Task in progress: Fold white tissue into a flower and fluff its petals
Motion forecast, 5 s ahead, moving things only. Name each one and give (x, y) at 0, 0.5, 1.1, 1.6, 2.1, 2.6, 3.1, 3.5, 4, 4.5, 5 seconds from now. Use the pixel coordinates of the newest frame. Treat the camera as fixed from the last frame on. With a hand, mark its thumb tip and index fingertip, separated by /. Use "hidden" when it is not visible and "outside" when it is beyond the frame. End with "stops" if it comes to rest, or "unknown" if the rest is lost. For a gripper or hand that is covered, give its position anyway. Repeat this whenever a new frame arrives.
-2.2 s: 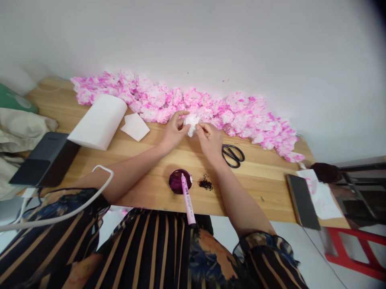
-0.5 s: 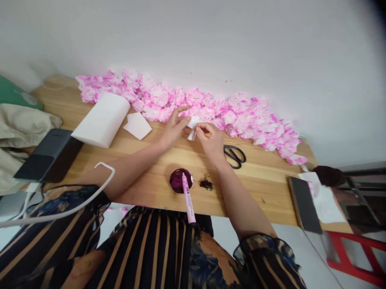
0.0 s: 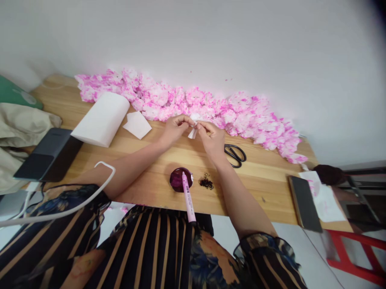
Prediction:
left hand: (188, 124)/(192, 125) (196, 125)/(195, 126) (194, 125)/(193, 127) (194, 126)/(194, 128) (192, 122)/(190, 124) (196, 124)/(192, 126) (190, 121)/(188, 123) (194, 125)/(192, 126) (191, 123)/(188, 124) (195, 126)/(192, 127) (191, 122)/(188, 125)

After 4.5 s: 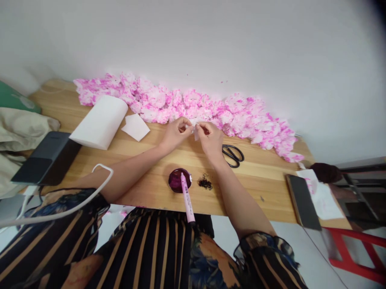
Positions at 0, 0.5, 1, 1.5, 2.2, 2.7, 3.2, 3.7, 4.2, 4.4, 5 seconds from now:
left hand: (192, 127)/(190, 128) (188, 123)/(186, 126) (192, 127)/(190, 127) (188, 122)/(186, 125) (188, 123)/(186, 126) (193, 127)/(191, 128) (189, 124)/(188, 126) (191, 125)/(189, 127) (193, 127)/(192, 130) (192, 126)/(191, 128) (187, 120)/(183, 124)
right hand: (197, 126)/(194, 128) (198, 125)/(195, 127) (196, 126)/(193, 129) (197, 125)/(195, 128) (197, 125)/(195, 128) (197, 126)/(193, 128) (198, 124)/(196, 126) (195, 125)/(194, 129) (197, 125)/(197, 127) (200, 123)/(199, 126) (201, 120)/(198, 120)

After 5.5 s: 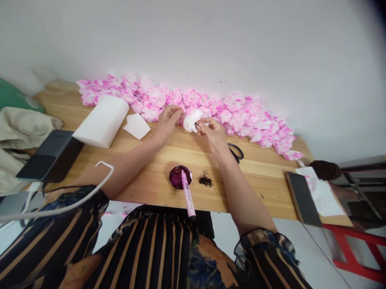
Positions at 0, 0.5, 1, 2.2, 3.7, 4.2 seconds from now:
white tissue flower: (193, 121) (196, 124) (187, 118) (182, 124) (180, 126) (179, 127)
left hand: (182, 112)/(182, 113) (193, 126)/(200, 125) (187, 131)/(186, 127) (178, 131)/(175, 131) (182, 133)/(181, 133) (181, 134)/(182, 131)
right hand: (197, 123)/(198, 122) (197, 123)/(197, 123) (193, 125)/(194, 121) (178, 132)/(180, 131) (185, 129)/(187, 129) (182, 132)/(183, 132)

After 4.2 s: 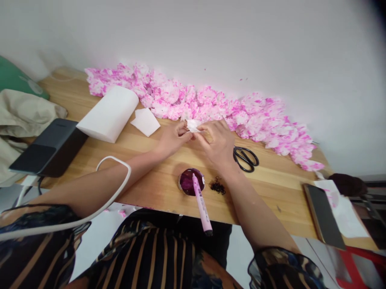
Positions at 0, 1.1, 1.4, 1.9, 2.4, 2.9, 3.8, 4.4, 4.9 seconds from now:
right hand: (196, 131)/(196, 132) (199, 130)/(200, 126) (200, 129)/(198, 129) (201, 128)/(204, 125) (203, 130)/(200, 131) (201, 129)/(200, 127) (217, 121)/(211, 120) (198, 130)/(195, 132) (199, 129)/(195, 129)

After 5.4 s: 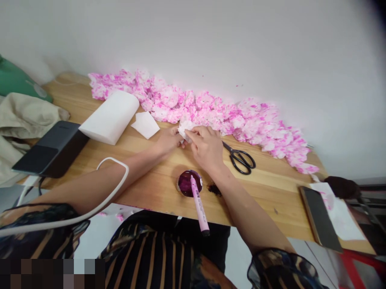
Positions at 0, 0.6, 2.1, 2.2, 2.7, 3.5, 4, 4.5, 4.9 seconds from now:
left hand: (195, 134)/(189, 136) (197, 135)/(191, 134) (188, 135)/(187, 127) (188, 133)/(187, 127) (194, 134)/(191, 131) (188, 134)/(187, 128) (189, 134)/(190, 129) (189, 137)/(189, 135) (195, 135)/(191, 134)
right hand: (196, 139)/(185, 133) (204, 132)/(198, 128) (200, 137)/(191, 131) (202, 134)/(196, 124) (196, 139)/(192, 129) (197, 133)/(194, 128) (193, 139)/(192, 131) (192, 139)/(192, 138) (196, 134)/(197, 135)

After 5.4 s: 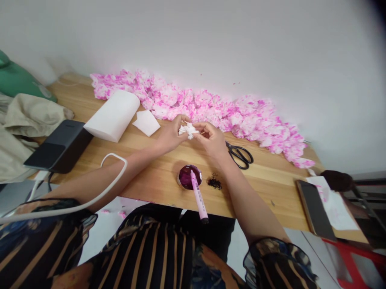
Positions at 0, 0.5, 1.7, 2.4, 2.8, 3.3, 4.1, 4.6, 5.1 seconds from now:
left hand: (188, 135)/(189, 123) (191, 137)/(191, 120) (194, 134)/(190, 129) (191, 126)/(185, 131) (187, 128)/(186, 131) (189, 131)/(190, 134) stops
right hand: (192, 134)/(192, 127) (194, 135)/(192, 134) (194, 130)/(195, 133) (199, 130)/(197, 133) (193, 132)/(192, 128) (193, 131)/(191, 135) (193, 133)/(190, 138) (194, 133)/(191, 137) (195, 133)/(192, 135)

